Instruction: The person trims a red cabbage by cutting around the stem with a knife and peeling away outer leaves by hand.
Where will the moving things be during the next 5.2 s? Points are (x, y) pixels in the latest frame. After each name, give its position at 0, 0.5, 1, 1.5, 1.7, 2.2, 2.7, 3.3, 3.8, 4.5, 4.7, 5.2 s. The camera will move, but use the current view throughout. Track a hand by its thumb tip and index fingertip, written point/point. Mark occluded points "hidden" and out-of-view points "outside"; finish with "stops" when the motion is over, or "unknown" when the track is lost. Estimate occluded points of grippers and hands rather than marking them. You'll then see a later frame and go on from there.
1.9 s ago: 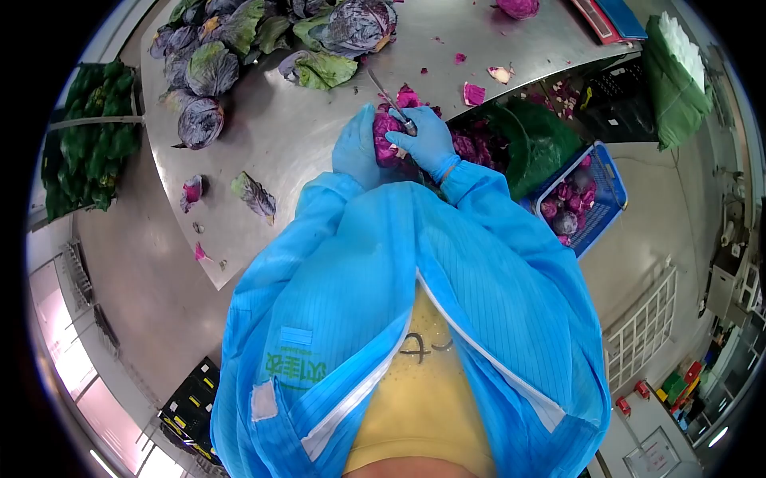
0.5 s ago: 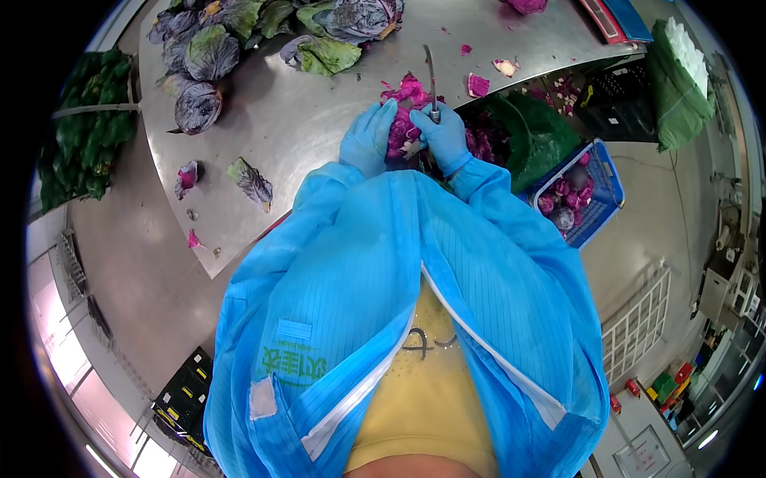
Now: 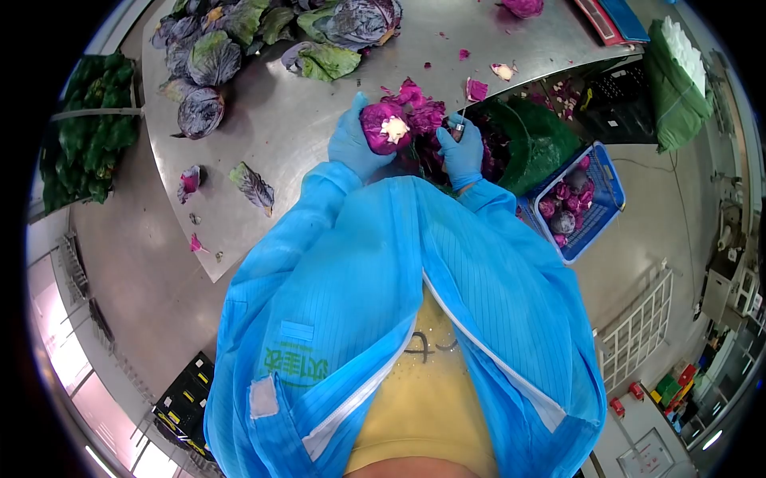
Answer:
trimmed red cabbage: (384, 127) (369, 132) (350, 131) (358, 123) (363, 122) (371, 122) (381, 114) (388, 110) (393, 115) (364, 134) stops
curved knife: (456, 127) (398, 117) (437, 91) (381, 148) (375, 117) (389, 118) (395, 107) (393, 96) (423, 88) (438, 81) (455, 79) (353, 104)
left hand: (395, 152)/(359, 96) (375, 160)/(344, 100) (321, 128)/(349, 119) (378, 135)/(339, 107) (386, 138)/(343, 109) (395, 141)/(345, 105) (399, 135)/(351, 96) (399, 132)/(355, 94) (405, 136)/(361, 99) (380, 152)/(339, 111) (378, 158)/(339, 113) (378, 162)/(340, 113)
right hand: (441, 126)/(456, 117) (390, 127)/(391, 102) (425, 115)/(429, 102) (387, 129)/(394, 104) (380, 130)/(389, 106) (388, 130)/(395, 107) (394, 118)/(402, 101) (397, 111)/(404, 98) (424, 101)/(412, 111) (422, 104)/(425, 109) (431, 106)/(444, 97) (367, 131)/(357, 105)

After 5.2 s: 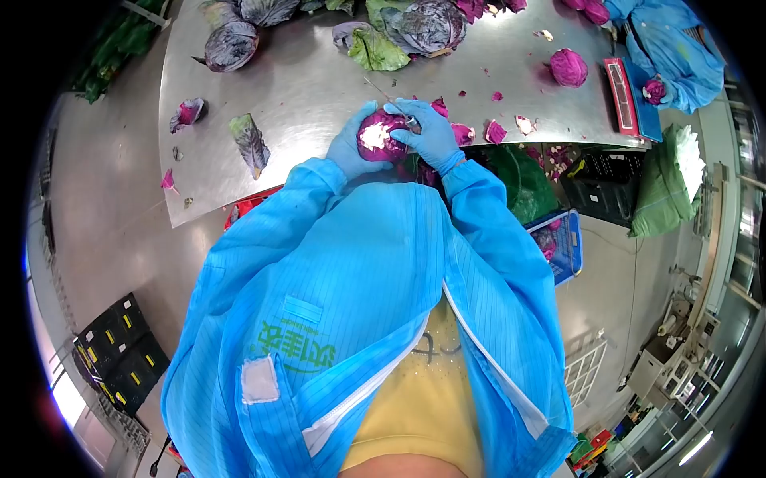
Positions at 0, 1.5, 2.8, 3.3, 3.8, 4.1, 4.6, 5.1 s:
trimmed red cabbage: (382, 136) (372, 133) (373, 122) (371, 120) (372, 115) (372, 122) (380, 126) (380, 134)
curved knife: (391, 104) (472, 126) (472, 110) (405, 118) (459, 101) (456, 100) (389, 122) (382, 144)
large purple cabbage leaf: hidden (441, 126) hidden (489, 144) stops
left hand: (389, 166)/(372, 106) (382, 160)/(361, 106) (380, 143)/(358, 102) (379, 139)/(363, 101) (379, 126)/(366, 97) (354, 114)/(368, 108) (373, 117)/(382, 118) (381, 126)/(384, 124)
right hand: (393, 134)/(394, 106) (459, 121)/(471, 120) (443, 124)/(447, 116) (387, 132)/(398, 106) (434, 102)/(440, 97) (432, 125)/(445, 115) (391, 148)/(412, 116) (401, 153)/(411, 129)

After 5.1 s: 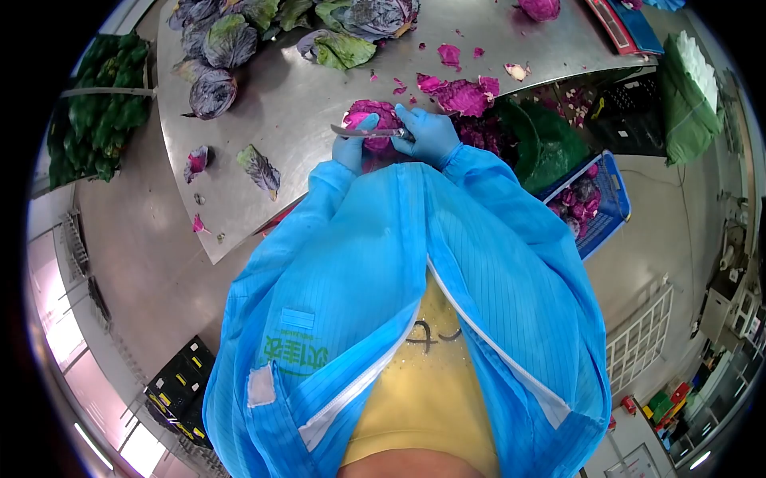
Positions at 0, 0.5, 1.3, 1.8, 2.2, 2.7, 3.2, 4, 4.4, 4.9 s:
curved knife: (372, 133) (389, 97) (412, 88) (373, 99) (371, 129) (390, 102) (368, 141) (407, 92) (388, 101) (369, 101)
left hand: (367, 117)/(374, 114) (374, 120)/(369, 115) (387, 134)/(349, 119) (377, 134)/(356, 118) (392, 146)/(370, 119) (390, 147)/(353, 115) (395, 145)/(362, 116) (358, 127)/(353, 116) (335, 112)/(362, 109) (339, 113)/(373, 111)
right hand: (394, 136)/(396, 110) (404, 110)/(409, 105) (400, 99)/(407, 83) (382, 132)/(381, 105) (396, 131)/(391, 108) (380, 129)/(377, 105) (394, 130)/(386, 107) (399, 118)/(407, 105) (382, 140)/(393, 106) (382, 150)/(393, 114)

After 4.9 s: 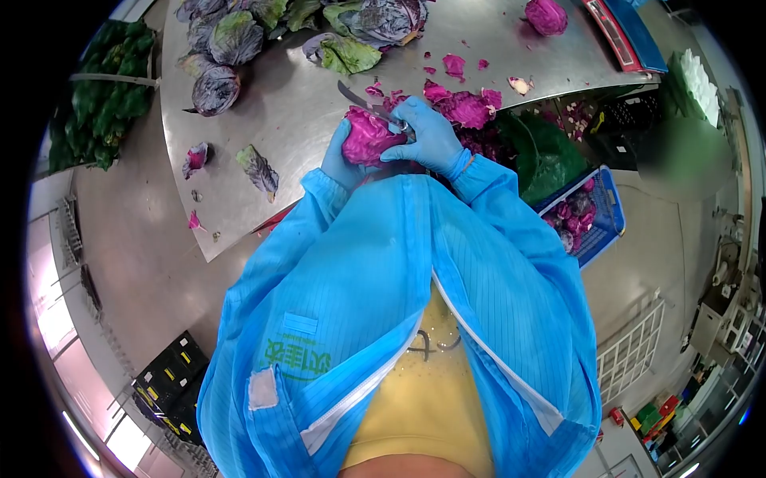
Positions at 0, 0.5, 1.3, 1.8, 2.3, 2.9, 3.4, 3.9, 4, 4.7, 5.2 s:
trimmed red cabbage: (372, 136) (370, 127) (392, 121) (368, 125) (375, 125) (381, 125) (374, 130) (375, 131) (374, 131) (379, 130) (382, 130)
curved knife: (372, 110) (446, 118) (441, 105) (381, 126) (387, 132) (393, 126) (416, 117) (384, 110) (383, 111) (394, 102) (414, 87)
left hand: (342, 120)/(375, 119) (327, 115)/(383, 110) (399, 157)/(367, 87) (386, 148)/(347, 104) (394, 145)/(353, 103) (396, 147)/(357, 104) stops
right hand: (383, 160)/(396, 124) (425, 120)/(430, 97) (440, 122)/(417, 112) (389, 152)/(402, 146) (397, 159)/(408, 153) (408, 152)/(419, 141) (416, 140)/(430, 135) (399, 130)/(400, 115) (398, 131)/(400, 115) (405, 116)/(405, 106) (426, 101)/(428, 99)

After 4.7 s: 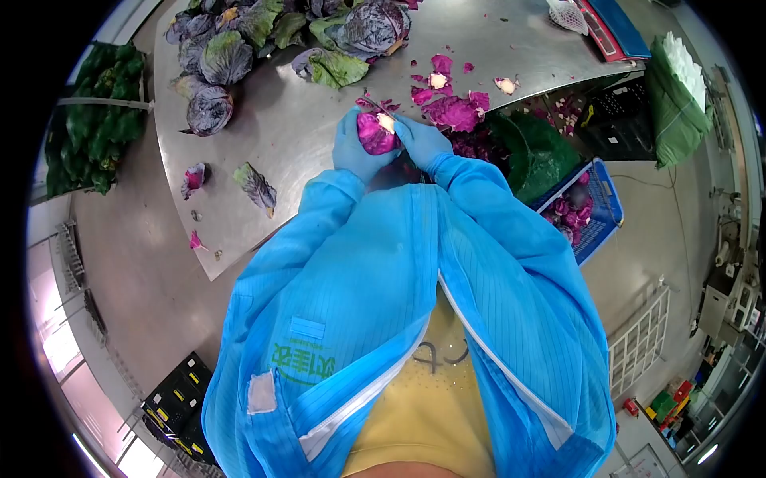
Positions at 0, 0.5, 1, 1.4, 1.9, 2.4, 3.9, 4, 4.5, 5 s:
trimmed red cabbage: (371, 140) (374, 139) (366, 147) (365, 150) (368, 155) (347, 167) (345, 159) (346, 154) (363, 151) (372, 146)
curved knife: (384, 111) (403, 95) (394, 115) (393, 106) (420, 77) (431, 93) (422, 102) (410, 82) (395, 91) (427, 82)
purple cabbage leaf piece: hidden hidden (377, 121) (376, 118) (387, 112) (410, 103) (415, 99) stops
right hand: (396, 124)/(395, 115) (415, 108)/(417, 106) (394, 120)/(394, 112) (390, 112)/(393, 107) (401, 100)/(404, 98) (420, 100)/(430, 90) (403, 114)/(412, 109) (403, 114)/(415, 101) (386, 118)/(390, 121) (406, 115)/(412, 120)

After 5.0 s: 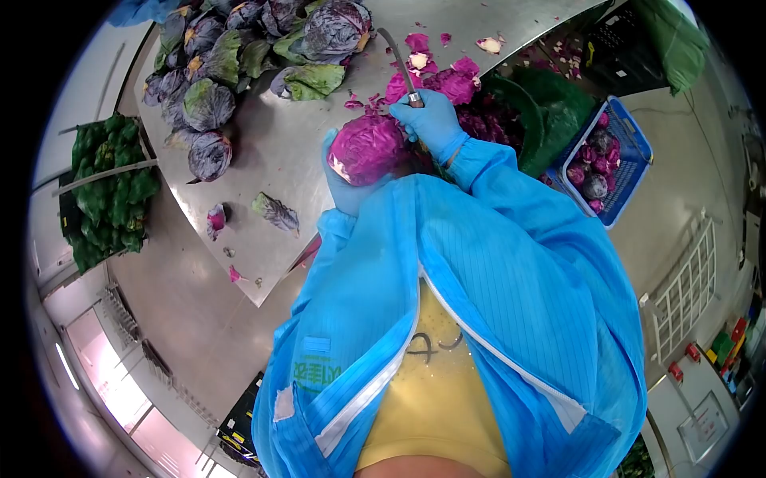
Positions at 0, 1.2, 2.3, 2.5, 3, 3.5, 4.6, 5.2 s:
trimmed red cabbage: (366, 149) (370, 145) (366, 138) (374, 133) (348, 152) (342, 159) (351, 152) (356, 158)
curved knife: (401, 68) (421, 103) (400, 101) (409, 86) (377, 130) (349, 150) (358, 126) (370, 130)
left hand: (366, 165)/(339, 132) (388, 171)/(349, 131) (365, 157)/(355, 135) (380, 186)/(345, 142) (378, 169)/(323, 141) (369, 168)/(319, 155) (376, 165)/(321, 156) (380, 174)/(324, 153)
right hand: (391, 108)/(399, 110) (408, 118)/(411, 95) (388, 147)/(385, 99) (408, 117)/(391, 104) (374, 138)/(375, 120) (362, 160)/(357, 137) (367, 140)/(366, 139) (357, 147)/(369, 131)

